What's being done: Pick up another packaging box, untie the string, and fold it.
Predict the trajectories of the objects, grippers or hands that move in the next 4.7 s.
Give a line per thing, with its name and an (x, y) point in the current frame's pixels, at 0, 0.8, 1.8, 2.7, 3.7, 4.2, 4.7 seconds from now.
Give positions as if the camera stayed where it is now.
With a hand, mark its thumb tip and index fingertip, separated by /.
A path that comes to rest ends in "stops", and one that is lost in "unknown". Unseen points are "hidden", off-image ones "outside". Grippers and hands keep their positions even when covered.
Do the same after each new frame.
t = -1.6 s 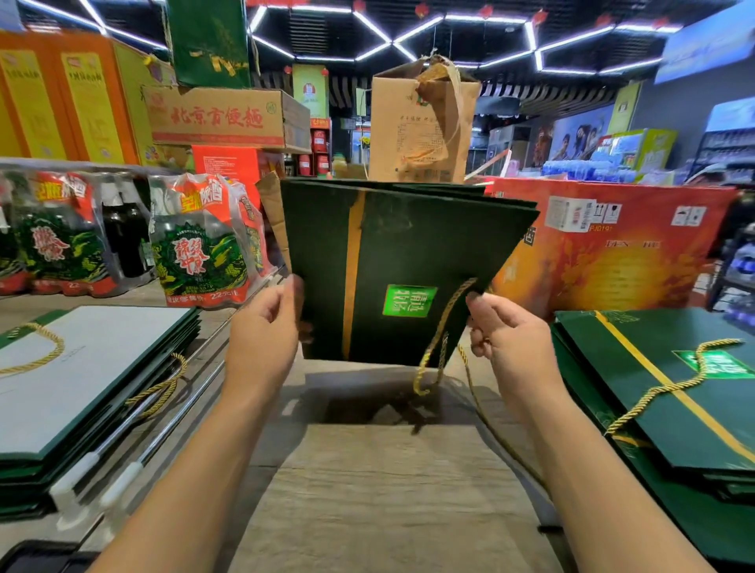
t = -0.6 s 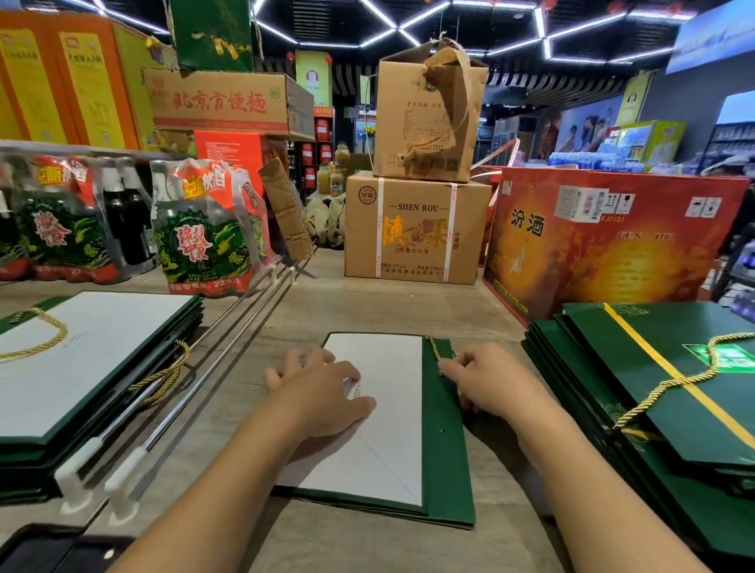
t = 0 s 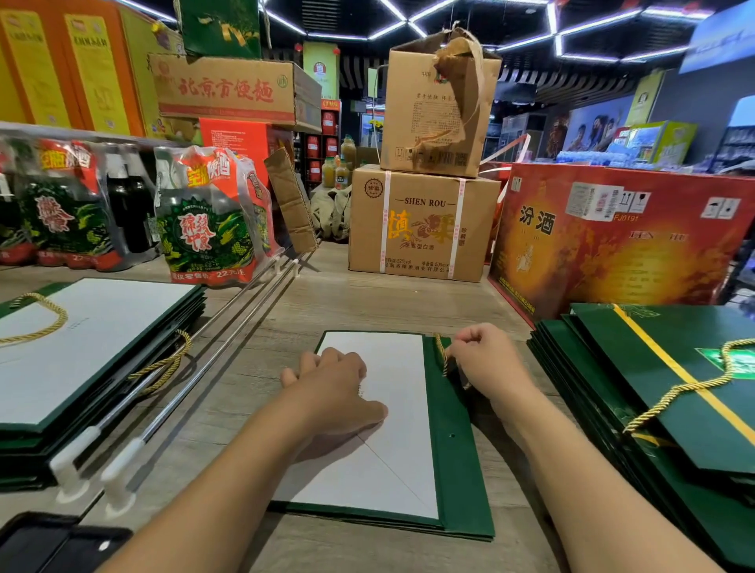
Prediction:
green and white gift bag with gold rope handles: (385, 421) (378, 426) (378, 426) (379, 426) (357, 412) (364, 397) (358, 392)
left hand: (383, 404)/(368, 370) (415, 362)/(402, 351) (404, 355)/(405, 348) (407, 351)/(413, 354) (387, 348)/(390, 353) (405, 367)/(413, 370) (414, 372)/(418, 374)
right hand: (455, 346)/(452, 350) (410, 381)/(407, 382) (419, 367)/(413, 358) (413, 350)/(419, 358) (431, 406)/(425, 390) (435, 380)/(428, 385) (426, 375)/(422, 371)

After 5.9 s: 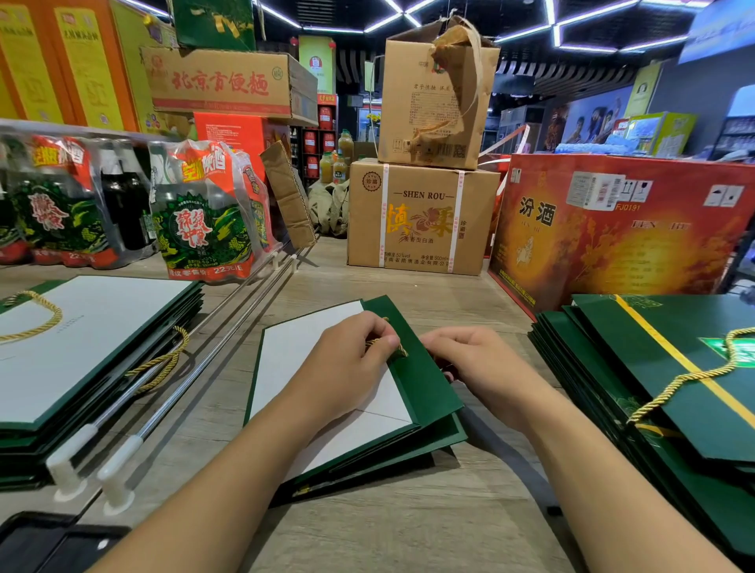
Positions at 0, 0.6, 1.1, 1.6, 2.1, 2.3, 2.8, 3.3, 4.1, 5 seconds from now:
green and white gift bag with gold rope handles: (352, 383) (369, 395) (369, 383) (377, 380) (385, 388) (383, 388) (389, 384) (392, 356) (330, 304) (114, 314)
left hand: (394, 334)/(397, 345) (391, 339)/(375, 352) (372, 317)/(370, 327) (350, 318)/(343, 321) (378, 369)/(350, 343) (375, 372)/(349, 345) (372, 368)/(350, 345) (347, 326)/(322, 331) (254, 317)/(218, 300) outside
right hand: (418, 339)/(401, 356) (432, 351)/(431, 363) (430, 329)/(432, 360) (438, 333)/(447, 367) (410, 355)/(424, 328) (398, 375)/(413, 343) (441, 350)/(449, 364) (442, 340)/(443, 336) (360, 317)/(374, 301) (30, 326)/(83, 325)

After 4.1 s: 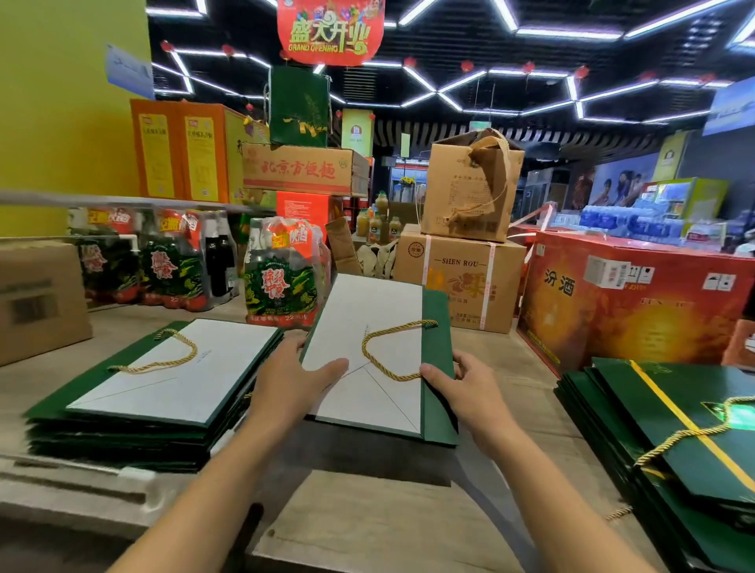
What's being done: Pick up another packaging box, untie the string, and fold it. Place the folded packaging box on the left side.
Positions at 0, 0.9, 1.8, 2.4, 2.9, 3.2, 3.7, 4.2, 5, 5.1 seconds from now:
green and white gift bag with gold rope handles: (381, 352) (201, 350) (191, 358) stops
green and white gift bag with gold rope handles: (691, 419) (691, 419) (691, 419) (691, 419) (691, 419) (735, 427) (686, 405) (523, 374) (425, 421) (425, 422)
left hand: (345, 360)/(319, 346) (115, 348)/(83, 339) (247, 351)/(234, 335) (501, 393)/(478, 363) (676, 426)/(638, 402) (704, 444)/(638, 419) (640, 413)/(617, 390) (492, 377)/(469, 357) (380, 418)/(363, 421) (386, 410)/(377, 417)
right hand: (420, 365)/(428, 354) (199, 357)/(223, 358) (301, 370)/(325, 355) (550, 399)/(576, 381) outside outside outside (577, 393)/(612, 394) (466, 433)/(500, 431) (468, 430)/(503, 423)

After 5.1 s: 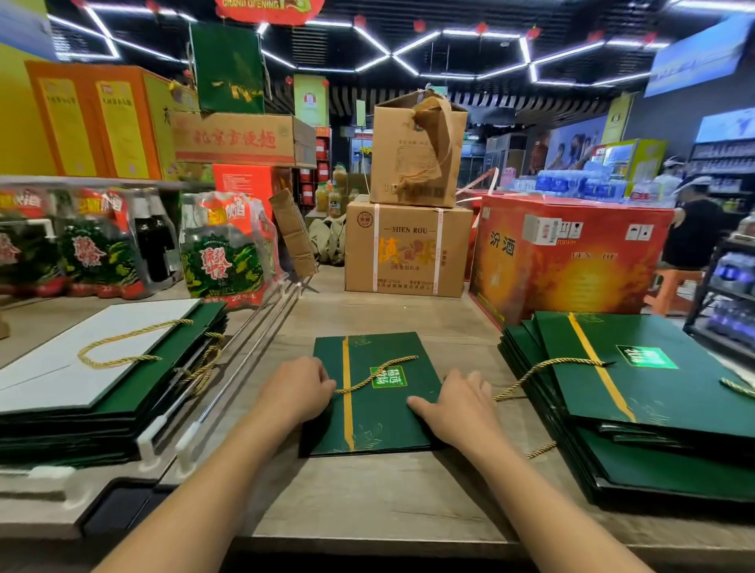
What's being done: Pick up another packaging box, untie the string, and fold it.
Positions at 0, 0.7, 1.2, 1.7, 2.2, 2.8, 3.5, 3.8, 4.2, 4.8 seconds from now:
green and white gift bag with gold rope handles: (373, 388) (378, 398) (375, 397) (374, 395) (370, 393) (360, 388) (360, 386) (357, 386) (358, 389) (365, 396)
left hand: (332, 380)/(324, 388) (378, 335)/(384, 340) (400, 359)/(403, 359) (399, 368)/(400, 373) (417, 372)/(420, 373) (417, 370)/(412, 373) (420, 373)/(420, 372) (415, 365)/(413, 366) (414, 369)/(416, 362) (419, 359)/(422, 366)
right hand: (411, 391)/(446, 381) (397, 362)/(396, 365) (406, 359)/(404, 365) (434, 380)/(447, 394) (427, 380)/(429, 385) (418, 377)/(423, 378) (421, 379)/(420, 373) (417, 379)/(411, 367) (421, 372)/(410, 371) (418, 360)/(414, 382)

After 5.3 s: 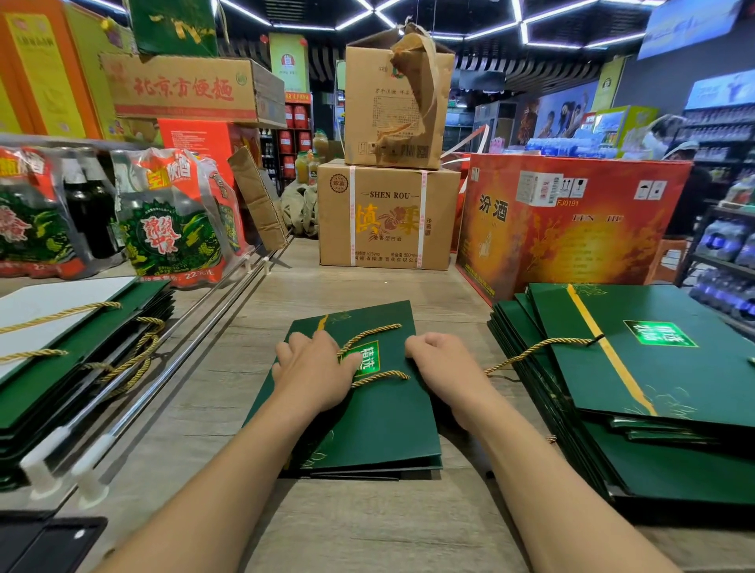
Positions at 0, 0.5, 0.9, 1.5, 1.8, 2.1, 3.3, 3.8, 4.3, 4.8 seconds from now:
green and white gift bag with gold rope handles: (352, 383) (357, 381) (364, 377) (371, 380) (390, 342) (380, 325) (367, 364) (356, 406) stops
left hand: (356, 349)/(329, 349) (361, 356)/(349, 364) (331, 325)/(330, 332) (320, 326)/(309, 329) (309, 345)/(309, 340) (309, 314)/(314, 306) (302, 302)/(303, 324) (341, 369)/(299, 352) (330, 368)/(341, 360) (390, 358)/(386, 320)
right hand: (405, 346)/(405, 361) (404, 331)/(415, 360) (411, 330)/(422, 358) (426, 327)/(429, 354) (450, 311)/(461, 309) (447, 304)/(444, 297) (439, 303)/(420, 320) (410, 361)/(420, 360) (425, 340)/(422, 348) (397, 353)/(389, 362)

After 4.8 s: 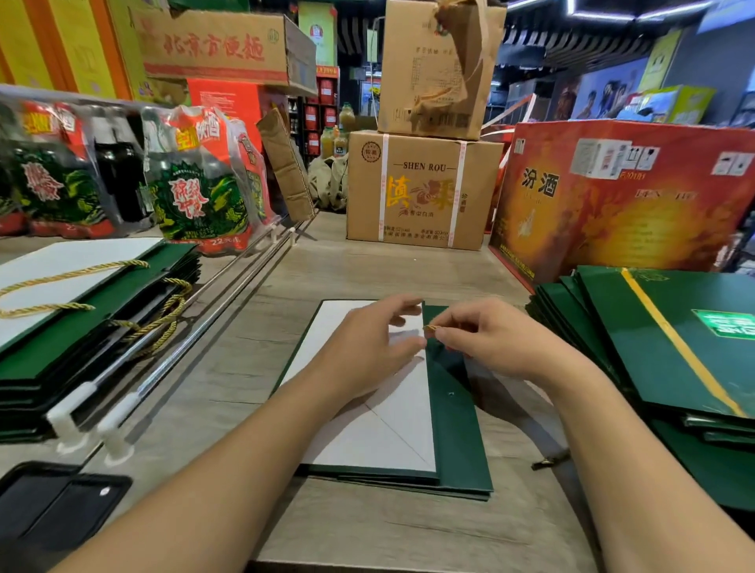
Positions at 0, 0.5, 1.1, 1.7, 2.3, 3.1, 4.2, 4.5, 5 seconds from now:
green and white gift bag with gold rope handles: (385, 385) (374, 381) (373, 382) (376, 383) (377, 383) (369, 374) (358, 347) stops
left hand: (427, 335)/(423, 294) (411, 331)/(412, 318) (435, 333)/(435, 321) (438, 340)/(437, 324) (430, 330)/(430, 315) (416, 339)/(424, 339) (420, 320)/(424, 322) (412, 318)/(418, 312) (405, 310)/(409, 318)
right hand: (434, 330)/(425, 339) (453, 327)/(453, 332) (433, 329)/(434, 330) (424, 325)/(428, 338) (434, 327)/(431, 330) (441, 367)/(443, 373) (441, 332)/(417, 331) (418, 329)/(407, 311) (431, 319)/(408, 318)

